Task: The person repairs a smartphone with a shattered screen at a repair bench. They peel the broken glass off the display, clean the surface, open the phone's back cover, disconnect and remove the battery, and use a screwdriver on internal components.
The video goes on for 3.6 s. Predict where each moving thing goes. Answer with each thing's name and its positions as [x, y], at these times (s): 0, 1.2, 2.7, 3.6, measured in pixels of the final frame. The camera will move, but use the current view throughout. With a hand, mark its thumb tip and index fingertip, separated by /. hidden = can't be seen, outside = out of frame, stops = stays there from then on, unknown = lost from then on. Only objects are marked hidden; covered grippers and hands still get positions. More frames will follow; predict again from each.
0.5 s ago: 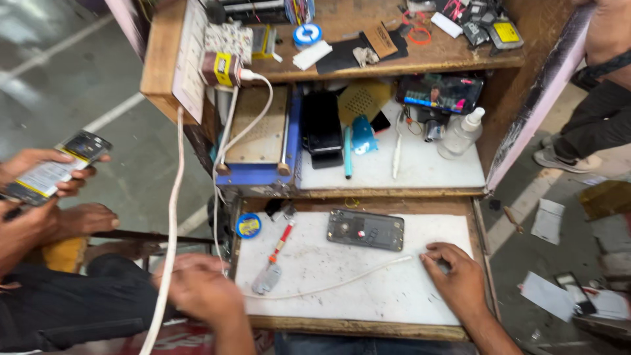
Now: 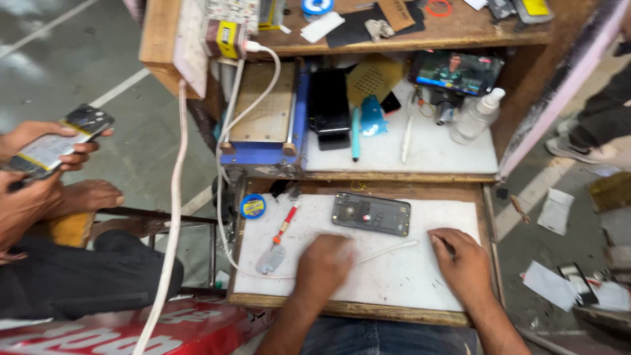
left hand: [350, 248]/[347, 237] [358, 271]/[354, 264] [356, 264]/[353, 262] [343, 245]/[343, 242]
right hand: [435, 239]/[434, 232] [459, 171]/[461, 162] [506, 3]/outside [465, 21]/[470, 6]

